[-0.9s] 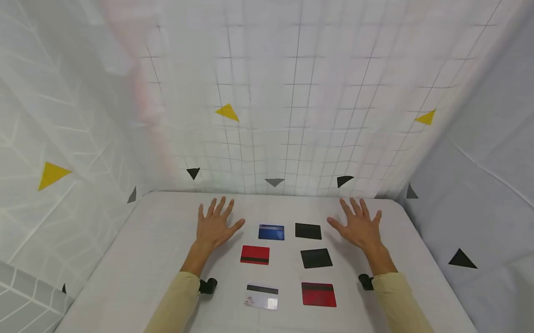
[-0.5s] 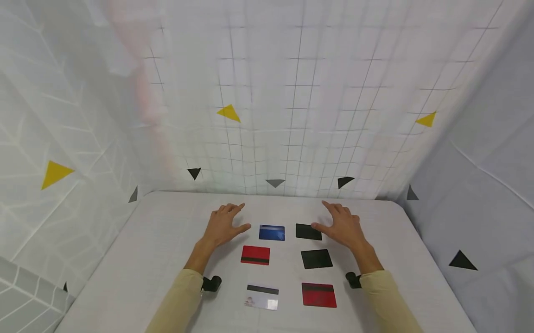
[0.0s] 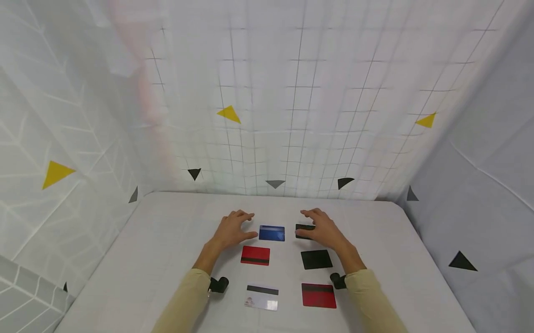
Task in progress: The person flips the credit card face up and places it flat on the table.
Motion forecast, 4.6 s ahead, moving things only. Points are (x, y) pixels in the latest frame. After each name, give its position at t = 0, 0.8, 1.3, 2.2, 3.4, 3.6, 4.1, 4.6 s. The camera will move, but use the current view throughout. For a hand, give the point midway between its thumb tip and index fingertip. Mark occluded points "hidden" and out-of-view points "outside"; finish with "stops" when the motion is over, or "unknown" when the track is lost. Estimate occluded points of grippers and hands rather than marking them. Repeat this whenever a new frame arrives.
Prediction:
left hand: (261, 225) (267, 231) (268, 232) stops
right hand: (304, 222) (291, 232) stops

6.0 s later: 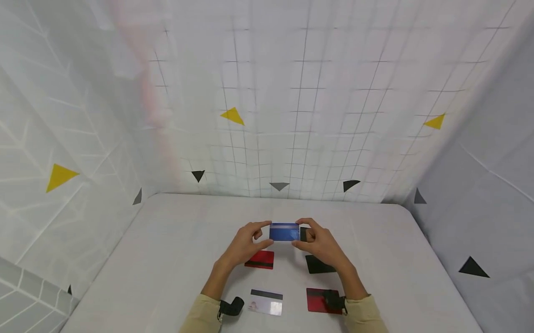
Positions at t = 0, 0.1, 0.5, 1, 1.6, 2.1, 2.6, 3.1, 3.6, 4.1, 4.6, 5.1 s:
blue credit card: (285, 232) (285, 231) (286, 232) (288, 236) (288, 240) (285, 243) (288, 242) (287, 240) (288, 240) (286, 240) (278, 238) (273, 241)
left hand: (278, 233) (278, 233) (280, 235) (285, 241) (290, 246) (291, 245) (289, 242) (288, 239) (286, 238) (280, 237) (273, 237) (269, 239)
right hand: (300, 233) (300, 233) (301, 232) (298, 232) (291, 238) (288, 241) (289, 240) (289, 243) (291, 242) (293, 241) (290, 239) (286, 240)

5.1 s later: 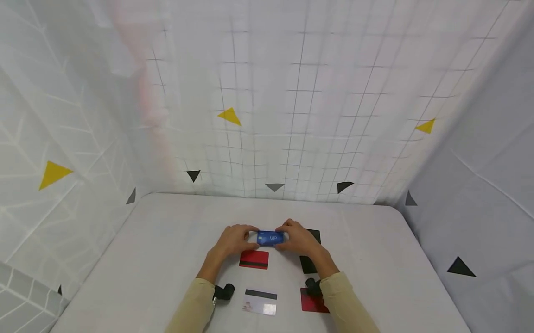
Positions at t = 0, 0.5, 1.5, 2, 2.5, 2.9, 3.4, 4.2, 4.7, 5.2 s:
left hand: (264, 240) (264, 239) (268, 227) (278, 229) (296, 235) (303, 235) stops
right hand: (281, 241) (281, 241) (290, 231) (311, 228) (320, 235) (322, 238) stops

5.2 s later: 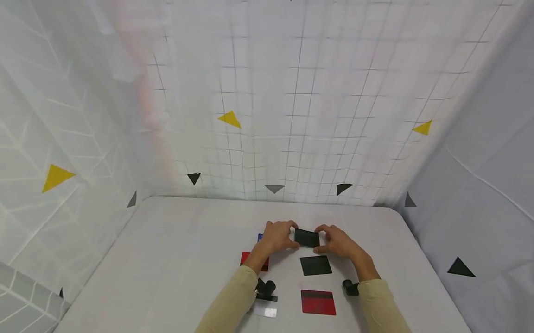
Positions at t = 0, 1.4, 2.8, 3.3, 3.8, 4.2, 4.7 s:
right hand: (320, 242) (307, 234) (303, 237) (301, 240) (308, 240) (312, 238) (312, 237)

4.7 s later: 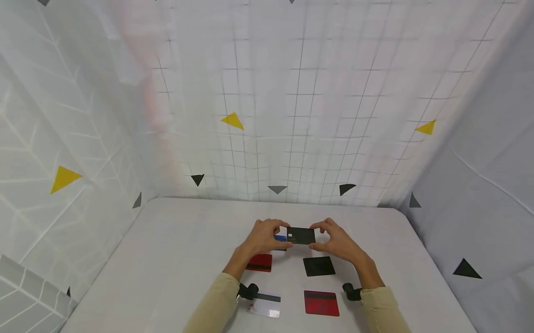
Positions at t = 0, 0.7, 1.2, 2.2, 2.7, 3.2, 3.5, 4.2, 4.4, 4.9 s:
left hand: (296, 236) (299, 243) (298, 245) (298, 245) (298, 245) (299, 244) (302, 244) (314, 264) (314, 266) (314, 269)
right hand: (315, 238) (318, 243) (318, 247) (318, 247) (318, 247) (319, 245) (324, 247) (332, 264) (333, 266) (335, 268)

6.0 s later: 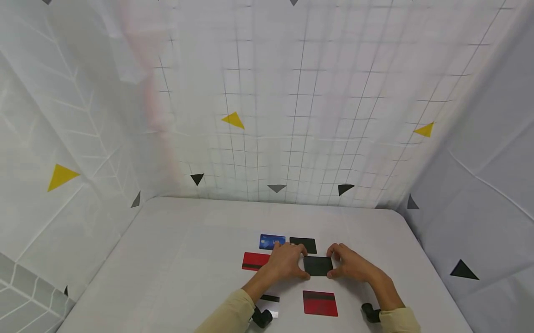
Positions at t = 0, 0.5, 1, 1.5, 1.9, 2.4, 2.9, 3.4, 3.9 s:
right hand: (333, 267) (332, 267) (332, 268) (333, 268) (332, 264) (330, 259) (326, 256) stops

